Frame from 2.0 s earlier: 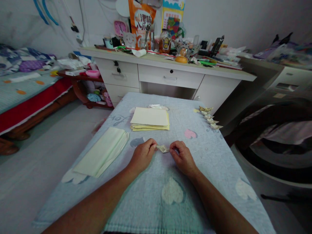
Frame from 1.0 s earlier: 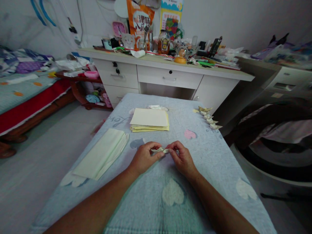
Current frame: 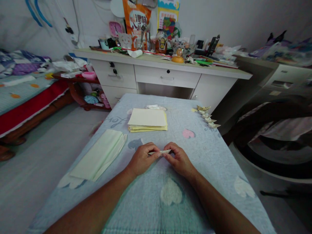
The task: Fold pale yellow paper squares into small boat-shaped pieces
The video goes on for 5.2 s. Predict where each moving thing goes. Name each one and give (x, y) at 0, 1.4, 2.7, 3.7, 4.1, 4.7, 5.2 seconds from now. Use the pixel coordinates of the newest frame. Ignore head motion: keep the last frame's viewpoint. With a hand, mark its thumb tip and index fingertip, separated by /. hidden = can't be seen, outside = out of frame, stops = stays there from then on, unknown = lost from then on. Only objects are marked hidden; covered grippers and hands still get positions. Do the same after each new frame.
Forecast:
pale yellow paper boat: (161, 152) (161, 147) (163, 156) (164, 155) (163, 158) (162, 157) (165, 158)
left hand: (161, 153)/(160, 156) (160, 150)/(158, 150) (163, 157)/(161, 150) (163, 159)/(162, 152) (162, 158)/(164, 153) (162, 157)/(163, 153) (164, 159)/(166, 155)

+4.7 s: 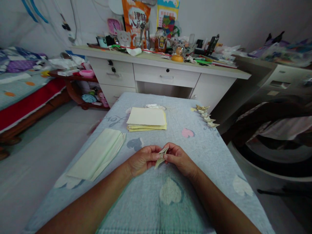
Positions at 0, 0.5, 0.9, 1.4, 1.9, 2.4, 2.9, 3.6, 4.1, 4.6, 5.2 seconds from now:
pale yellow paper boat: (162, 156) (164, 158) (164, 159) (164, 160) (164, 159) (163, 158) (162, 154) (161, 150) (174, 143) (212, 130) (215, 130)
left hand: (161, 157)/(163, 153) (164, 158)/(165, 154) (164, 161)/(165, 156) (164, 159)/(165, 155) (163, 159)/(166, 156) (163, 155)/(164, 152) (159, 154)/(160, 147) (156, 150)/(155, 149) (157, 148)/(155, 145) (157, 151)/(157, 149) (157, 151)/(157, 150)
right hand: (163, 157)/(165, 154) (168, 156)/(166, 153) (167, 153)/(165, 155) (169, 155)/(165, 154) (169, 151)/(167, 153) (168, 151)/(165, 151) (167, 149)/(166, 150) (172, 152)/(166, 148) (185, 144)/(180, 145) (220, 133)/(216, 132) (225, 132)/(219, 131)

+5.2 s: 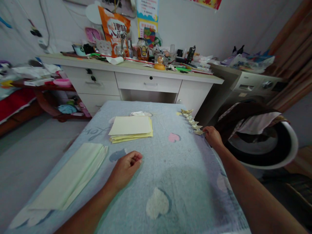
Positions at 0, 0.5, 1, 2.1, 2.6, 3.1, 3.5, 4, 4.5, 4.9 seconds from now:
right hand: (207, 133)/(203, 132) (200, 135)/(199, 134) (202, 135)/(200, 135) (155, 140)/(154, 138) (141, 134)/(140, 127) (143, 130)/(142, 130) (143, 128)/(143, 128) (139, 132)/(139, 132) (138, 132)/(139, 134) (138, 134)/(139, 135)

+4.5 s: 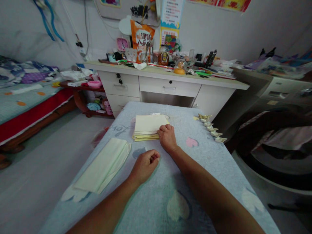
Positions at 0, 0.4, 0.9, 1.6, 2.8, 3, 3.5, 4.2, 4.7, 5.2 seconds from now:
pale yellow paper sheet: (151, 123) (151, 125) (150, 124) (155, 135) (167, 154) (169, 156) (171, 157) (170, 160) (168, 163) (168, 163)
left hand: (158, 160)/(160, 161) (158, 160)/(160, 161) (159, 160)/(160, 161) (159, 156)/(157, 150) (151, 163)/(160, 153) (154, 171)/(166, 159) (163, 165)/(166, 164) (159, 163)/(158, 143) (158, 167)/(162, 161) (157, 167)/(160, 166)
right hand: (158, 133)/(158, 135) (158, 135)/(159, 136) (158, 132)/(158, 133) (170, 141)/(170, 143) (181, 162)/(178, 160) (182, 161)/(178, 158) (182, 159)/(177, 154) (180, 162)/(180, 149) (179, 165)/(181, 148) (179, 165)/(180, 153)

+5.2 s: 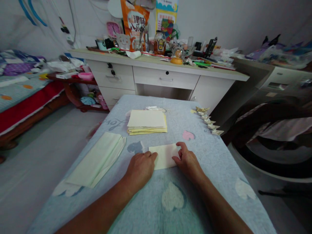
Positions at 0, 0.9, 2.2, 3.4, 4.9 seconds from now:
left hand: (153, 161)/(155, 159) (162, 167)/(169, 164) (152, 168)/(156, 153) (154, 166)/(161, 160) (150, 151)/(153, 140)
right hand: (176, 157)/(176, 146) (176, 157)/(177, 147) (176, 164)/(178, 143) (170, 167)/(169, 161) (170, 165)/(165, 165)

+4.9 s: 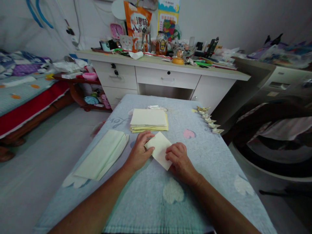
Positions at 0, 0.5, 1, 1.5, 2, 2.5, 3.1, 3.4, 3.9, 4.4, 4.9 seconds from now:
left hand: (152, 148)/(154, 137) (154, 148)/(153, 137) (152, 151)/(154, 150) (153, 159)/(156, 159) (150, 160)/(154, 161) (153, 159)/(154, 159) (153, 158)/(155, 158) (152, 158)/(156, 155) (149, 150)/(154, 148) (153, 158)/(155, 157) (152, 159)/(154, 161)
right hand: (170, 161)/(166, 161) (166, 168)/(160, 165) (166, 171)/(161, 168) (164, 172)/(164, 169) (165, 160)/(166, 162) (165, 159)/(169, 161) (166, 157)/(169, 160) (166, 162)/(167, 159) (170, 164)/(167, 163) (167, 162)/(165, 161) (164, 156)/(167, 157)

